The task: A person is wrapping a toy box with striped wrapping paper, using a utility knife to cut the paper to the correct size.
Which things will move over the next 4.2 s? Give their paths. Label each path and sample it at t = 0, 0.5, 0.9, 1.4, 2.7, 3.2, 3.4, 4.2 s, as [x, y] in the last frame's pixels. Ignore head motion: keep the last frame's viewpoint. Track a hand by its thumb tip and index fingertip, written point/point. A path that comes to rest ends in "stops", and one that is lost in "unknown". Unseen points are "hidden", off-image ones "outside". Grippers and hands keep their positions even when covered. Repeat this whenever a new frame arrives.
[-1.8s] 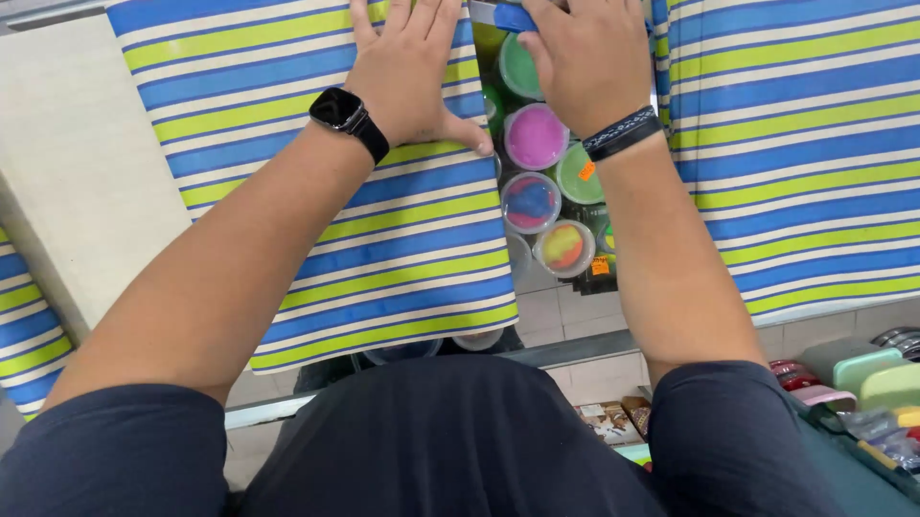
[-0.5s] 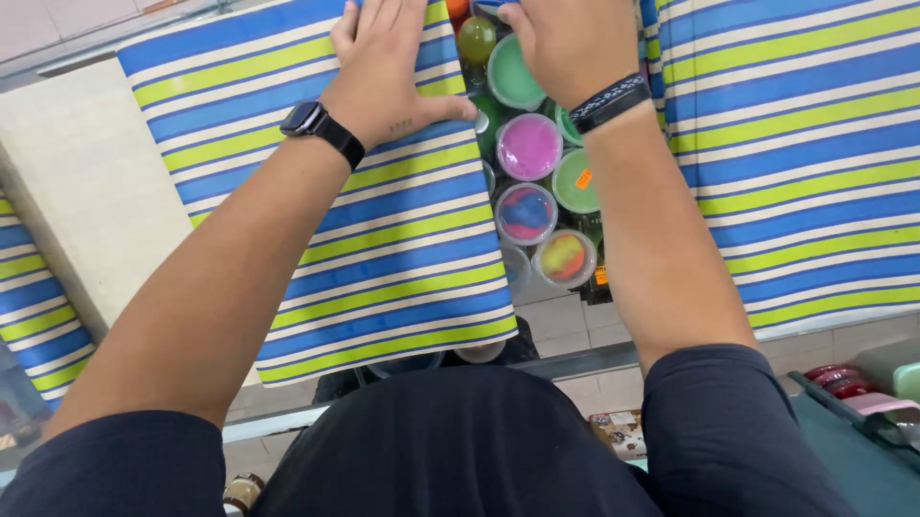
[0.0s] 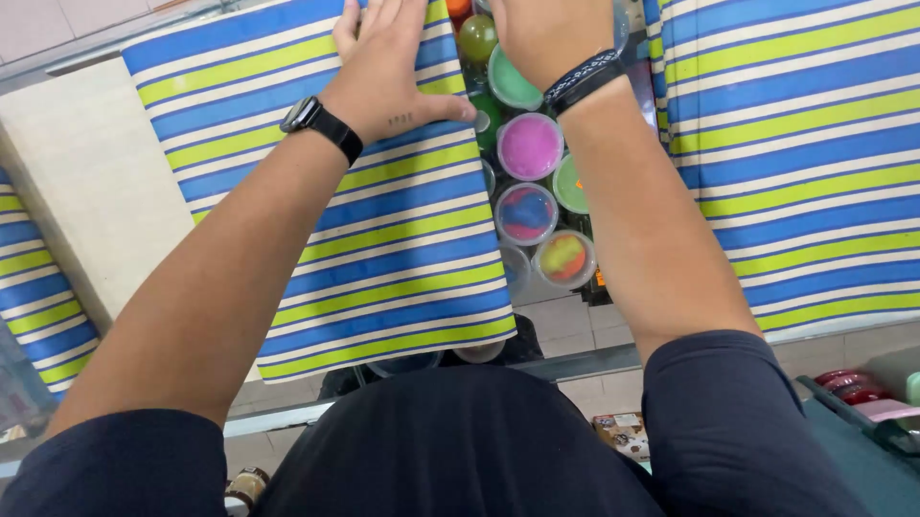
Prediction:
folded striped wrapping paper sheet: [331, 187] [340, 187] [346, 213] [344, 206] [291, 289] [310, 263] [316, 246] [384, 289]
blue utility knife: hidden hidden [586, 17] [579, 85] stops
striped wrapping paper roll: [39, 294] [39, 294] [39, 294] [39, 294] [39, 294] outside outside outside
left hand: [480, 111]/outside [481, 105]/outside [373, 79]/[392, 46] [213, 236]/[175, 211] [210, 325]/[239, 292] [63, 281]/outside [46, 285]/outside outside

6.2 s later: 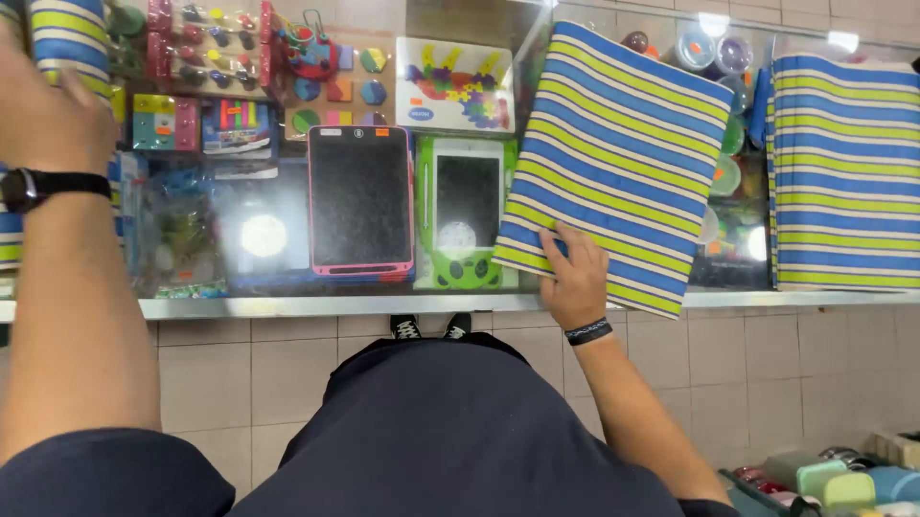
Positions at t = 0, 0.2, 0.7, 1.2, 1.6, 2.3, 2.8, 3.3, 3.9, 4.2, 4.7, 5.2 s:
folded striped wrapping paper sheet: [618, 165] [579, 177] [571, 175] [580, 169] [592, 190] [594, 183] [586, 167] [574, 165] [565, 158] [554, 162] [531, 164] [537, 167]
blue utility knife: [760, 101] [760, 101] [760, 101] [760, 101] [760, 101] [760, 101] [760, 101] [760, 101] [754, 87] [713, 156] [676, 273] [671, 268]
right hand: [556, 270]/[542, 234] [510, 283]/[498, 249] [509, 299]/[520, 258] [537, 299]/[545, 261] [573, 279]/[572, 272] [597, 275]/[595, 259] [666, 262]/[665, 248] [643, 274]/[645, 263] [720, 123]/[727, 133] [707, 185]/[733, 153] [705, 302]/[687, 264] [693, 291]/[684, 258]

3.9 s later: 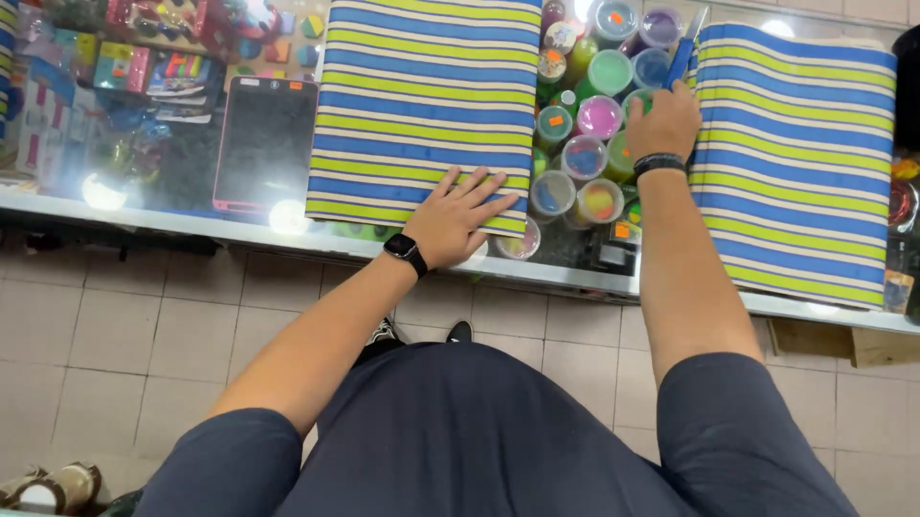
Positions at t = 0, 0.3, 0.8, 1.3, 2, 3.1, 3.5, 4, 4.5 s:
folded striped wrapping paper sheet: [427, 103] [419, 108] [393, 106] [397, 110] [395, 120] [401, 115] [402, 115] [424, 117] [421, 120]
blue utility knife: [680, 60] [628, 132] [566, 247] [557, 241] [546, 220] [545, 215] [551, 221] [554, 222] [546, 219]
left hand: [486, 228]/[516, 198] [488, 223]/[517, 186] [496, 199]/[513, 155] [496, 202]/[511, 158] [522, 226]/[531, 179] [527, 240]/[531, 176] [527, 241]/[531, 180] [507, 215]/[524, 191] [387, 172]/[373, 129]
right hand: [637, 96]/[649, 109] [613, 159]/[640, 125] [584, 278]/[573, 236] [567, 262]/[566, 228] [547, 235]/[559, 213] [545, 226]/[559, 209] [551, 232]/[565, 215] stops

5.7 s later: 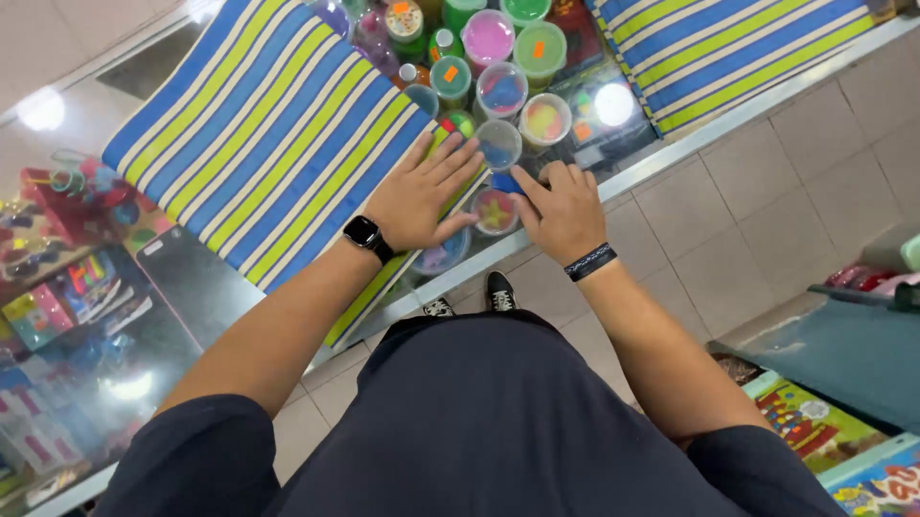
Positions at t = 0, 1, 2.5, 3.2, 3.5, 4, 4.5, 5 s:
folded striped wrapping paper sheet: [287, 161] [302, 131] [311, 124] [296, 131] [302, 136] [319, 124] [332, 126] [345, 125]
blue utility knife: [509, 182] [517, 176] [512, 169] [517, 168] [522, 165] [519, 161] [520, 166] [515, 174]
left hand: [480, 222]/[486, 157] [482, 225]/[490, 155] [484, 234]/[489, 156] [480, 231]/[487, 156] [479, 228]/[484, 154] [483, 186]/[479, 138] [467, 178]/[467, 154] [464, 173]/[468, 150]
right hand: [515, 194]/[514, 169] [522, 184]/[520, 162] [521, 180]/[515, 153] [524, 177]/[516, 147] [528, 175]/[521, 148] [528, 172]/[521, 149] [526, 173]/[524, 152] [521, 182]/[519, 158]

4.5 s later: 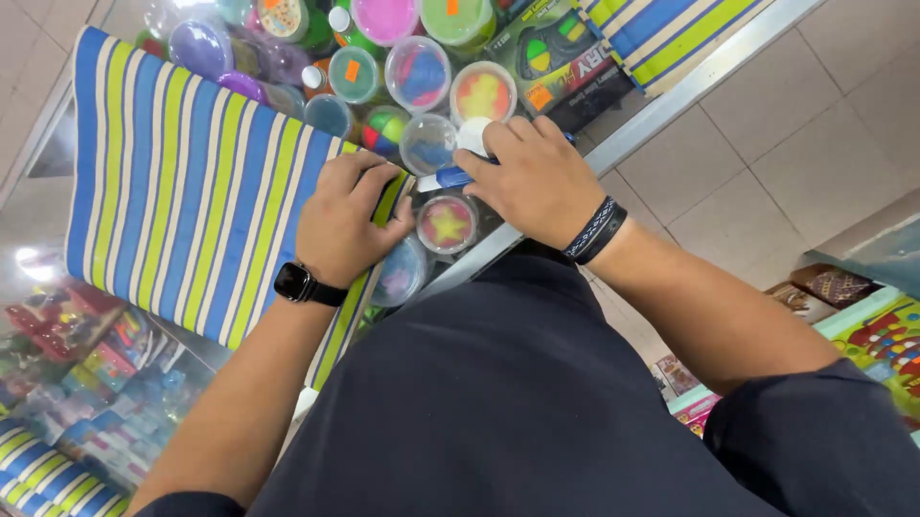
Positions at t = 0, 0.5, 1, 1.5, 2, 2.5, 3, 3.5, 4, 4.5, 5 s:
folded striped wrapping paper sheet: [218, 198] [225, 199] [230, 201] [226, 203] [221, 198] [219, 195] [212, 197] [205, 201] stops
blue utility knife: [457, 177] [454, 187] [436, 188] [440, 177] [432, 169] [434, 166] [434, 159] [441, 155] [445, 148] [440, 157] [425, 159]
left hand: [406, 198]/[395, 172] [396, 196]/[392, 170] [394, 194]/[393, 170] [418, 202]/[400, 161] [418, 206]/[408, 168] [429, 212]/[406, 146] [436, 223]/[408, 147] [435, 230]/[406, 148] [432, 227]/[395, 144] stops
right hand: [465, 185]/[460, 157] [463, 195]/[455, 165] [442, 195]/[440, 166] [445, 181]/[439, 148] [435, 175]/[434, 144] [436, 173]/[435, 141] [437, 170]/[436, 134] [447, 166]/[444, 133] [452, 160]/[448, 128] [445, 166]/[439, 135] [428, 166]/[421, 134]

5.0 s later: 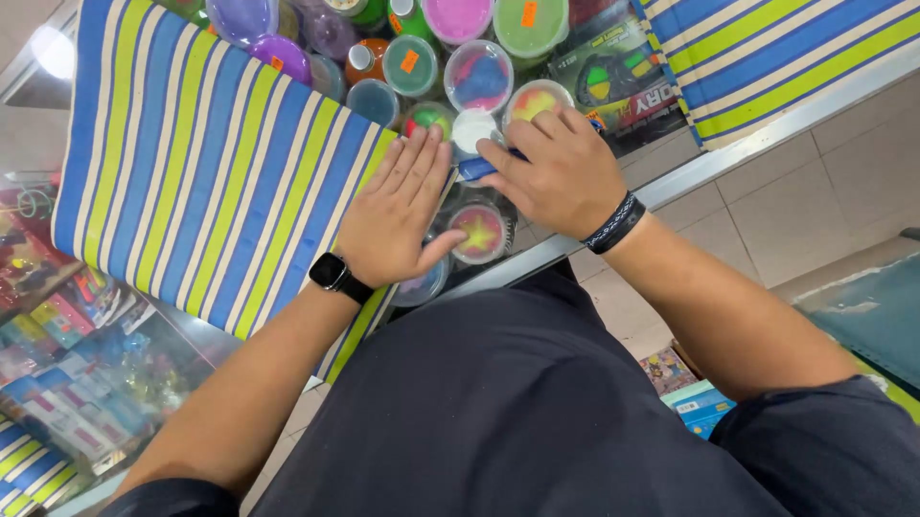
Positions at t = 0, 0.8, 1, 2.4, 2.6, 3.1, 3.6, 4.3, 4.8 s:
folded striped wrapping paper sheet: [233, 180] [240, 175] [241, 173] [230, 167] [237, 177] [235, 189] [238, 196] [242, 207] [240, 195]
blue utility knife: [479, 168] [496, 151] [495, 146] [500, 120] [500, 119] [509, 127] [509, 200] [486, 178] [472, 175]
left hand: [471, 234]/[451, 146] [471, 234]/[450, 148] [468, 232]/[438, 141] [455, 200]/[442, 135] [446, 193]/[441, 147] [424, 189]/[426, 149] [421, 185]/[418, 147] [442, 187]/[430, 147] [445, 190]/[432, 147]
right hand: [482, 177]/[479, 142] [501, 162]/[504, 128] [499, 158]/[505, 126] [500, 128]/[504, 95] [501, 128]/[507, 95] [511, 138]/[522, 107] [511, 208]/[513, 178] [489, 184]/[495, 159] [483, 181]/[483, 155]

